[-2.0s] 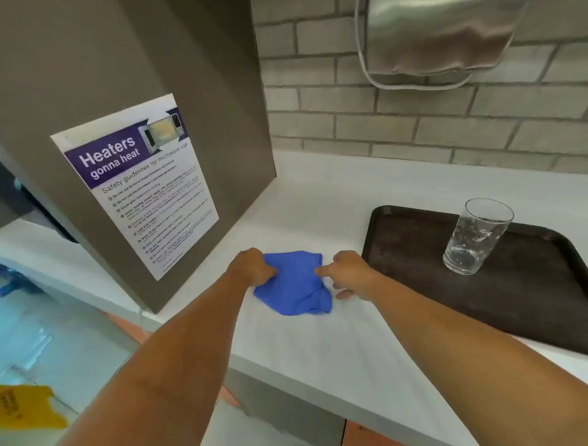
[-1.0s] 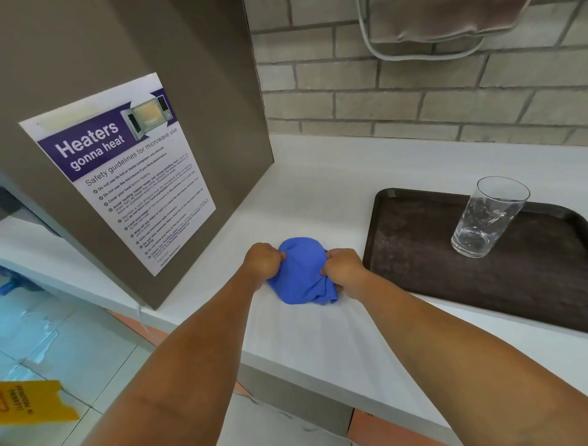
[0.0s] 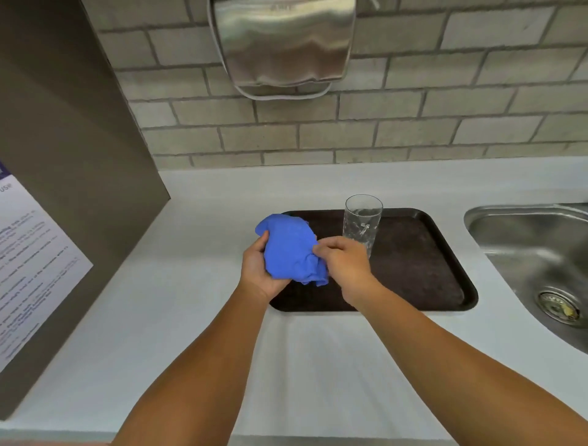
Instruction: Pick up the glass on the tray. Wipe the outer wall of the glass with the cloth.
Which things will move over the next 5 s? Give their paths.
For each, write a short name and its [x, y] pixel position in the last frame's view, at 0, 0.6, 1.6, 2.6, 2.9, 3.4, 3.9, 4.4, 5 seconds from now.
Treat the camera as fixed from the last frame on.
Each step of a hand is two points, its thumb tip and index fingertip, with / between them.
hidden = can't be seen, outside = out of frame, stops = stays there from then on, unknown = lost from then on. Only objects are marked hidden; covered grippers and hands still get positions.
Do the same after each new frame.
blue cloth: [292, 249] [307, 248] [340, 187] [356, 179] [341, 189] [330, 170] [339, 165] [348, 161] [312, 191]
clear drinking glass: [361, 226] [360, 230] [354, 209] [363, 217] [360, 216] [350, 204] [357, 203] [360, 197] [338, 204]
left hand: [275, 234]/[294, 232] [287, 226]/[304, 229] [340, 166]/[343, 159] [371, 186]/[356, 168] [341, 166]/[345, 191] [333, 155]/[339, 155] [345, 162]/[341, 162] [357, 162]/[345, 152] [299, 168]/[313, 184]
right hand: [315, 251]/[313, 249] [347, 238]/[360, 213] [366, 170]/[332, 194] [369, 175]/[329, 188] [382, 179]/[330, 196] [374, 161]/[330, 195] [364, 167]/[324, 187] [361, 160]/[322, 179] [357, 166]/[327, 198]

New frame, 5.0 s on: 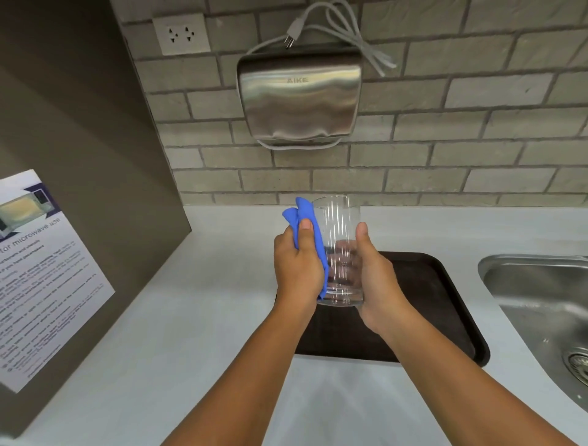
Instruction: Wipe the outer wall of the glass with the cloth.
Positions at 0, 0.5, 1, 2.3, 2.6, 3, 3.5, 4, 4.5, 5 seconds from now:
blue cloth: [312, 239] [324, 212] [327, 210] [319, 222] [314, 256] [311, 256] [325, 226] [321, 230] [306, 261] [314, 229]
left hand: [302, 218]/[315, 232] [322, 202]/[328, 215] [329, 203]/[332, 210] [324, 224]/[320, 218] [309, 231]/[319, 240] [302, 231]/[312, 235] [330, 228]/[327, 223] [319, 226]/[326, 233] [296, 238]/[308, 243] [318, 226]/[324, 235]
right hand: [354, 219]/[329, 244] [350, 225]/[314, 240] [356, 217]/[313, 233] [328, 226]/[321, 256] [347, 230]/[321, 251] [342, 232]/[328, 253] [338, 231]/[327, 252] [339, 224]/[324, 249] [338, 231]/[329, 251] [329, 234]/[326, 252]

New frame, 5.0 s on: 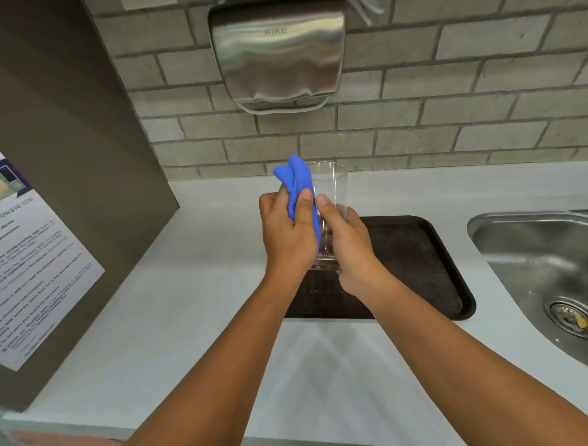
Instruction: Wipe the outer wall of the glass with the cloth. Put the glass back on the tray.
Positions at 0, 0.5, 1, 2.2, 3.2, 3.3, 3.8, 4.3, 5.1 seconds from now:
blue cloth: [300, 191] [295, 225] [304, 191] [285, 212] [295, 228] [292, 230] [294, 225] [246, 264] [219, 287]
clear drinking glass: [326, 215] [319, 221] [323, 220] [310, 220] [317, 219] [313, 222] [319, 225] [340, 232] [350, 246]
left hand: [303, 188]/[311, 197] [283, 199]/[295, 207] [308, 192]/[306, 191] [273, 193]/[288, 202] [285, 203]/[298, 211] [282, 205]/[295, 213] [286, 200]/[298, 208] [236, 246]/[249, 247] [213, 277]/[230, 270]
right hand: [315, 196]/[313, 216] [326, 196]/[317, 216] [310, 199]/[305, 223] [309, 201]/[304, 218] [328, 204]/[300, 221] [324, 205]/[303, 221] [307, 215]/[297, 223] [324, 238]/[336, 227] [333, 255]/[352, 240]

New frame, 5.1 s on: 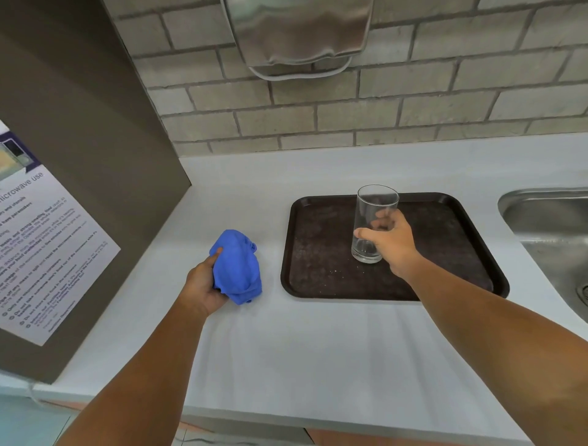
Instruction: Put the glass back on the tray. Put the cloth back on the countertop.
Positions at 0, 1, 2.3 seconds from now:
blue cloth: [236, 267] [222, 272] [227, 291]
left hand: [229, 256]/[247, 249] [211, 257]/[233, 254] [216, 276]/[213, 261]
right hand: [354, 234]/[374, 218] [230, 247]/[223, 267] [229, 286]/[234, 261]

